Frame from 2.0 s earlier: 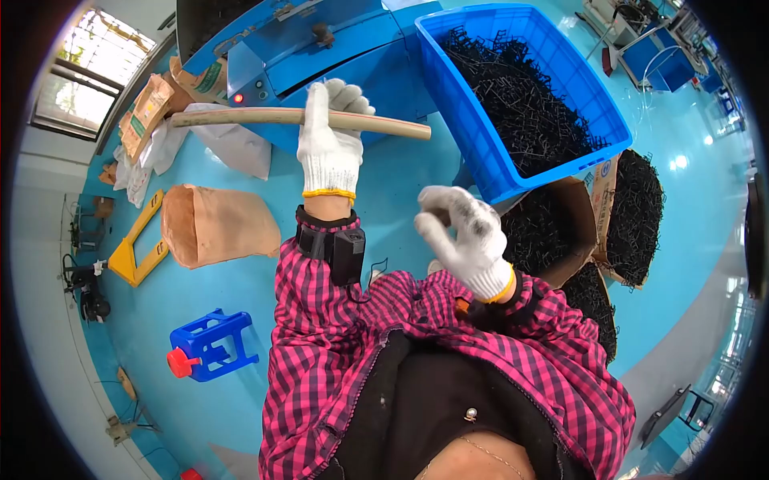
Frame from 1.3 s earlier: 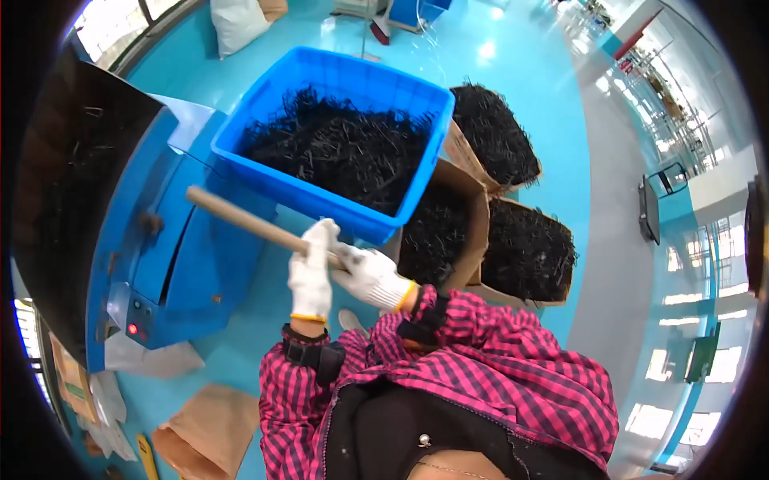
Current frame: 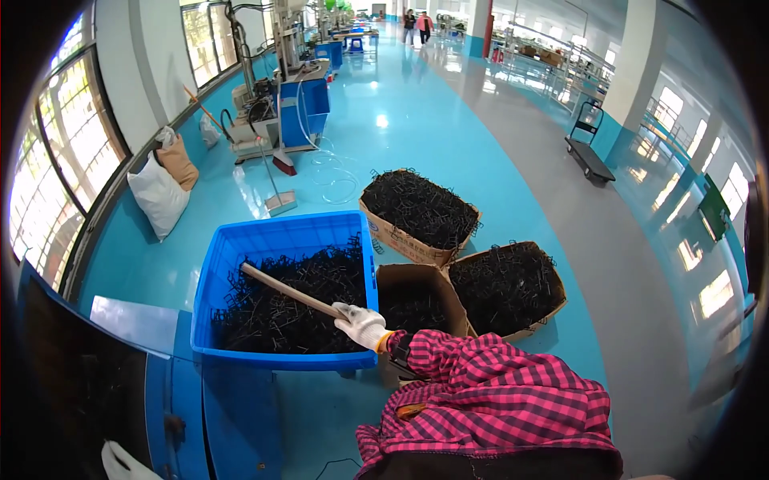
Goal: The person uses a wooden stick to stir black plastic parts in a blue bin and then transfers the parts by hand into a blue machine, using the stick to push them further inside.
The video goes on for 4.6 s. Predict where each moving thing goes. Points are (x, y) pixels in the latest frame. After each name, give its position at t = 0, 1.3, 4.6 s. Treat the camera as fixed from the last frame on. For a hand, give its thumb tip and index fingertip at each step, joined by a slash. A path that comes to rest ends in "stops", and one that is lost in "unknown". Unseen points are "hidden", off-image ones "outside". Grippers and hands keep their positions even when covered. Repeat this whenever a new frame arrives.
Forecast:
wooden stick: (300, 296) (105, 401) (298, 330)
left hand: (114, 442)/(105, 445) outside (118, 417)/(128, 437)
right hand: (339, 322)/(341, 309) (136, 376)/(118, 353) (333, 342)/(340, 334)

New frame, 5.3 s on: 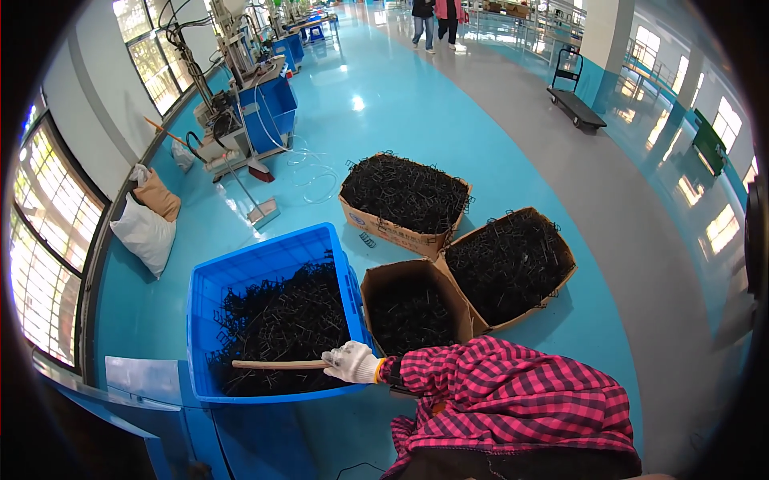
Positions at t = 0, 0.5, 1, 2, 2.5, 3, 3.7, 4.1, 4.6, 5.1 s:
wooden stick: (288, 365) (289, 364) (287, 365) (288, 366) (288, 365) (288, 366) (287, 364) (283, 364) (290, 353) (290, 349)
right hand: (327, 372)/(329, 359) (326, 369)/(330, 358) (328, 370)/(332, 359) (329, 369)/(330, 358) (329, 369)/(330, 358) (328, 370)/(331, 358) (329, 369)/(332, 357) (332, 369)/(332, 359) (335, 358)/(335, 345) (336, 353)/(335, 339)

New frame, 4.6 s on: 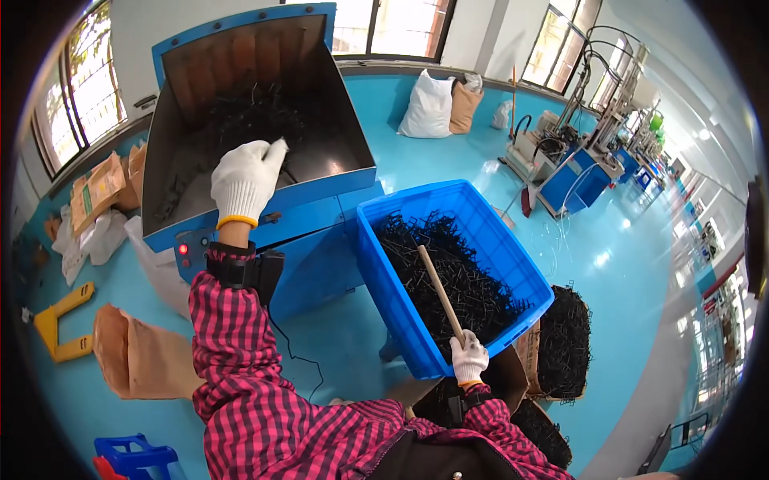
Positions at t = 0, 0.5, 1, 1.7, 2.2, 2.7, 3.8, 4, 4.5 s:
left hand: (277, 147)/(268, 159) (264, 132)/(259, 126) (184, 183)/(188, 173) (255, 119)/(250, 113) (271, 167)/(259, 161) (271, 169)/(254, 193) stops

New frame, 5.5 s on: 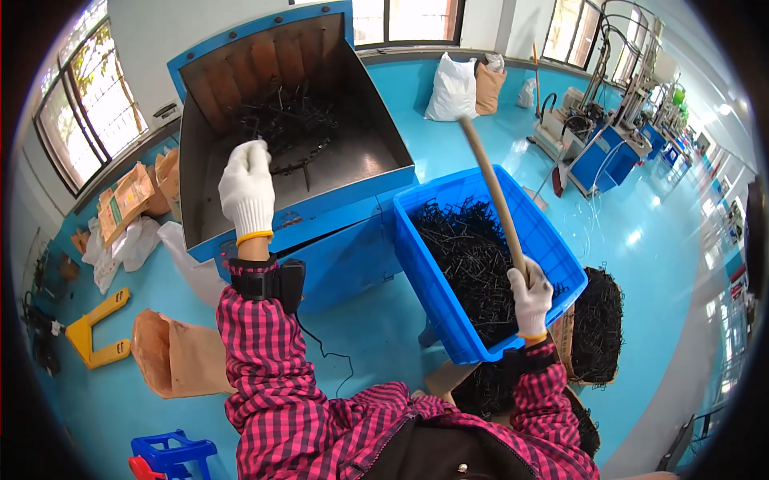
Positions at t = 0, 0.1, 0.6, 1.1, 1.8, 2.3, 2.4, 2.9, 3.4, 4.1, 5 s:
wooden stick: (500, 198) (465, 172) (381, 140) (307, 99) (295, 106) (313, 103) (301, 108) (306, 103) (307, 85) (508, 155) (511, 274)
small pile of black plastic parts: (286, 119) (286, 119) (273, 120) (253, 105) hidden hidden hidden hidden hidden hidden hidden
left hand: (262, 147)/(264, 154) (238, 148)/(243, 146) (308, 152)/(297, 168) (319, 156)/(308, 180) (320, 155)/(308, 180) (325, 157)/(310, 178) (320, 159)/(307, 181) (328, 174)/(322, 190) (326, 164)/(314, 187) (326, 156)/(311, 183) (307, 161)/(291, 188)
right hand: (511, 272)/(517, 261) (514, 250)/(519, 231) (442, 156)/(448, 136) (339, 96)/(350, 83) (355, 93)/(368, 77) (346, 105)/(360, 97) (340, 102)/(354, 92) (321, 91)/(327, 90) (328, 69)/(341, 59) (519, 213)/(532, 210) (512, 319)/(519, 320)

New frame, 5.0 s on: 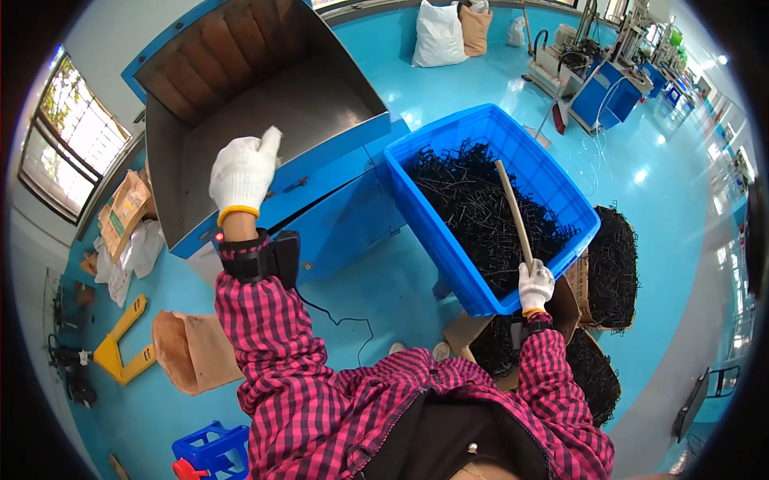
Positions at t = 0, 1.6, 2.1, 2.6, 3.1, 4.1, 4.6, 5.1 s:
wooden stick: (517, 216) (500, 218) (502, 218) (507, 218) (526, 206) (524, 208) (520, 213) (518, 219)
right hand: (522, 264)/(530, 265) (506, 261)/(510, 261) (505, 260)/(512, 261) (517, 268)/(518, 272) (525, 255)/(533, 257) (529, 258)/(538, 255) (530, 265)/(541, 258) (529, 267)/(540, 260)

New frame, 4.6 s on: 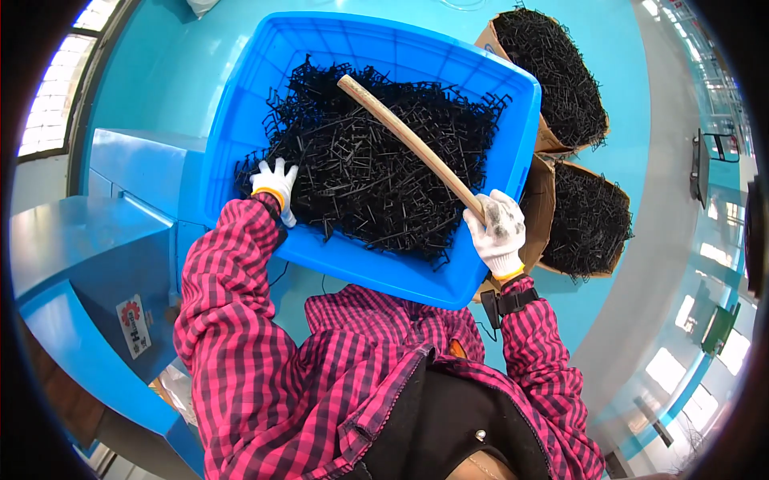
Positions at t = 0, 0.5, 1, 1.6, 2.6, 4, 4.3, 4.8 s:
tangled bunch of black plastic parts: (282, 168) (282, 168) (288, 169) (293, 183) (294, 186) (295, 185) (291, 173) (241, 140)
left hand: (289, 222)/(297, 164) (292, 209)/(293, 164) (293, 207)/(287, 165) (289, 211)/(280, 185) (286, 212)/(281, 208) (298, 214)/(277, 194) (288, 209)/(260, 184) (225, 139)/(206, 113)

